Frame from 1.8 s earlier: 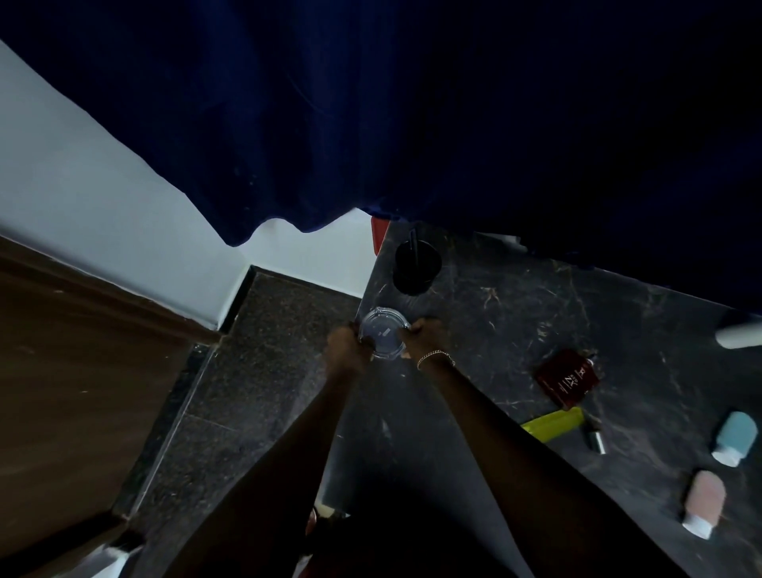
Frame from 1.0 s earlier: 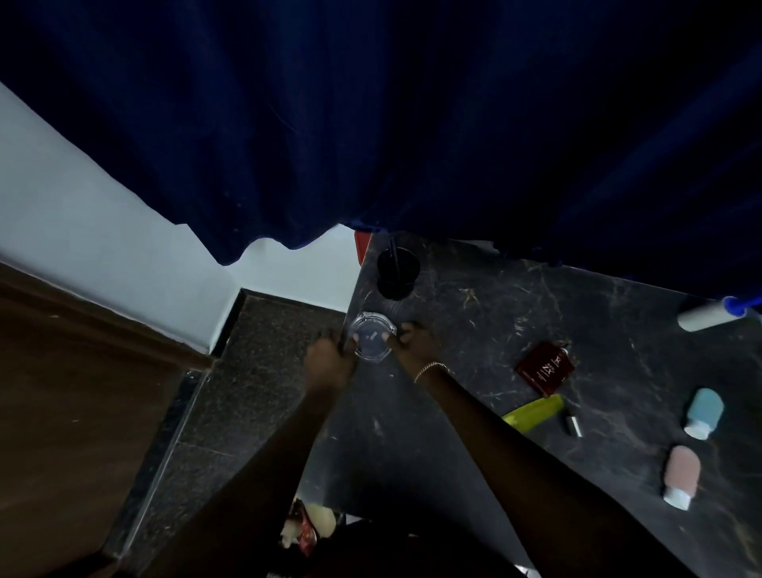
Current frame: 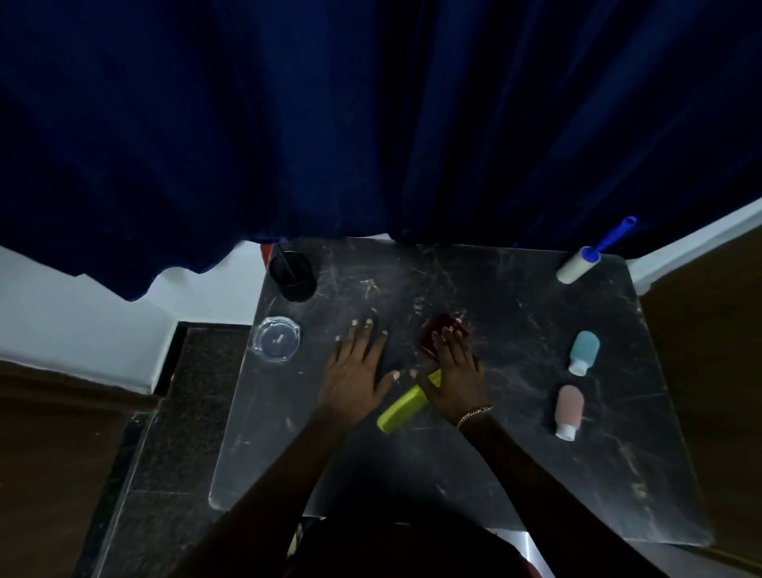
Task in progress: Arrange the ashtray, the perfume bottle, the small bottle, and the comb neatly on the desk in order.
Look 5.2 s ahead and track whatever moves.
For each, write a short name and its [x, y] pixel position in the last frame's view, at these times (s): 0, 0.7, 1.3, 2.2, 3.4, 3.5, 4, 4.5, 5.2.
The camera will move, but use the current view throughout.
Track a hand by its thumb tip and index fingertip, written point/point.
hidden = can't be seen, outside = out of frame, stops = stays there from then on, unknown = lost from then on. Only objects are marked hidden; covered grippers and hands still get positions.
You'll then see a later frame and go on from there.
red perfume bottle: [441, 333] [456, 330] [457, 328] [517, 390] [495, 367] [486, 369] [443, 368] [393, 353] [359, 270]
silver perfume cap: [463, 384] [466, 387] [490, 372] [560, 354] [525, 332] [514, 333] [460, 331] [404, 320] [359, 252]
left hand: [396, 369]/[381, 330] [473, 347]/[436, 315] [474, 346]/[441, 321] [556, 417]/[514, 373] [542, 392]/[492, 344] [533, 391]/[481, 346] [485, 391]/[439, 347] [407, 372]/[396, 337] [358, 297]/[357, 257]
right hand: [415, 371]/[438, 333] [452, 392]/[461, 384] [482, 378]/[494, 384] [561, 352]/[547, 336] [518, 331]/[512, 315] [506, 337]/[503, 315] [455, 339]/[450, 317] [399, 362]/[403, 346] [368, 279]/[365, 266]

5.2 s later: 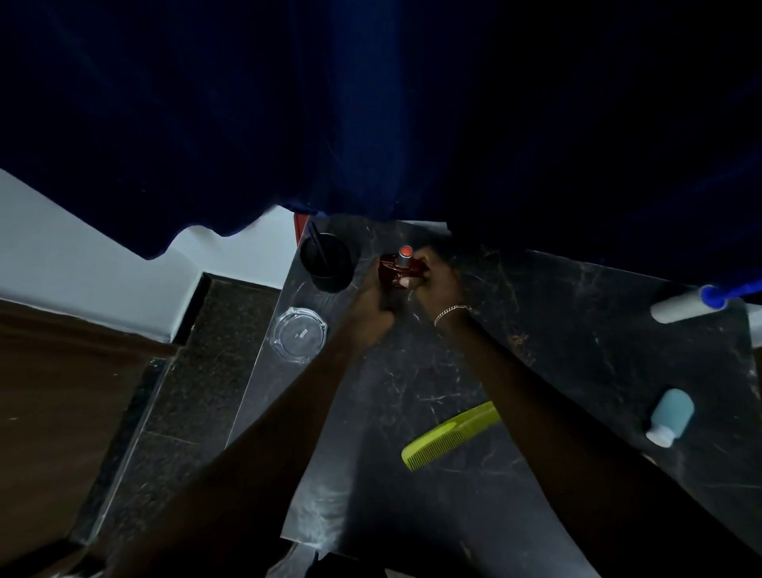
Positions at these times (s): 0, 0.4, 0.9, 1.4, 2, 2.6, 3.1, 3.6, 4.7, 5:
small pink bottle: [636, 493] [636, 493] [636, 493] [636, 493] [636, 493] [636, 493] [636, 493] [640, 487] [415, 344] [385, 321]
left hand: [396, 306]/[403, 260] [391, 309]/[379, 252] [391, 305]/[380, 250] [393, 299]/[381, 244] [404, 388]/[393, 335] [521, 478]/[523, 417] [632, 484]/[617, 455] [631, 492]/[621, 486] [409, 366]/[396, 359] [374, 335]/[373, 320]
right hand: [411, 285]/[410, 269] [405, 277]/[406, 258] [406, 275]/[406, 256] [405, 278]/[406, 260] [425, 367]/[453, 327] [553, 492]/[597, 455] [662, 506]/[672, 483] [648, 505]/[643, 502] [415, 368]/[421, 359] [399, 333]/[401, 323]

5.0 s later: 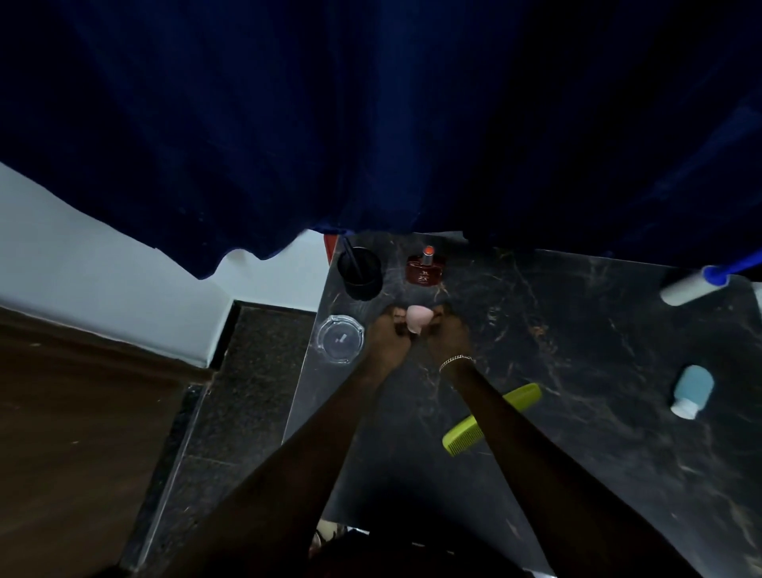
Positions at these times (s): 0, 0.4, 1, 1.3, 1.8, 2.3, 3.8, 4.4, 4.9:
small light blue bottle: [692, 391] [692, 391] [692, 391] [692, 391] [692, 391] [693, 389] [563, 362] [420, 352] [390, 355]
left hand: [410, 330]/[407, 317] [398, 331]/[398, 319] [390, 333]/[385, 316] [418, 353]/[406, 316] [548, 387]/[538, 342] [689, 396]/[672, 358] [580, 395]/[571, 381] [420, 382]/[416, 358] [387, 384]/[382, 359]
right hand: [431, 327]/[432, 319] [417, 332]/[420, 320] [412, 343]/[431, 319] [437, 355]/[464, 321] [554, 394]/[589, 351] [709, 400]/[726, 390] [577, 395]/[584, 377] [427, 376]/[435, 359] [399, 370]/[402, 347]

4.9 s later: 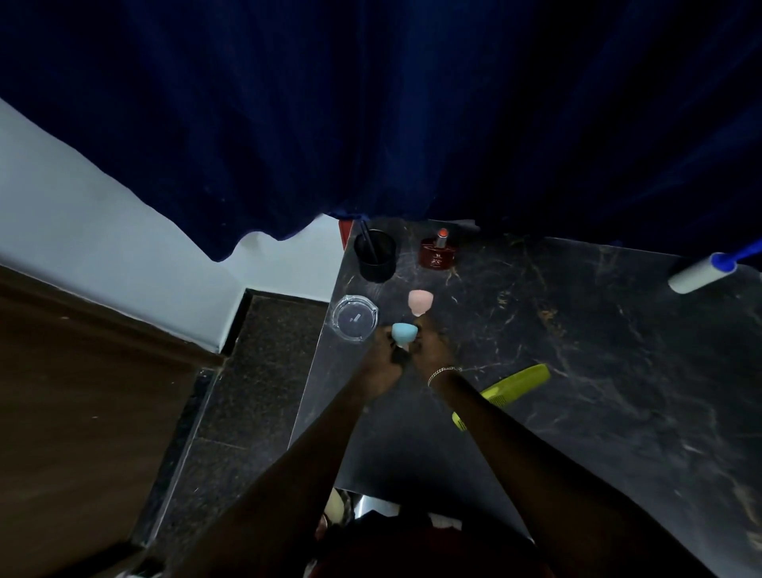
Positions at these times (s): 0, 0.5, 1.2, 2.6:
yellow-green comb: [502, 392] [502, 392] [484, 407] [483, 317]
left hand: [401, 360]/[396, 336] [397, 369]/[394, 337] [463, 406]/[456, 394] [473, 320]/[467, 314]
right hand: [413, 347]/[415, 326] [408, 350]/[412, 332] [514, 412]/[496, 376] [477, 320]/[484, 316]

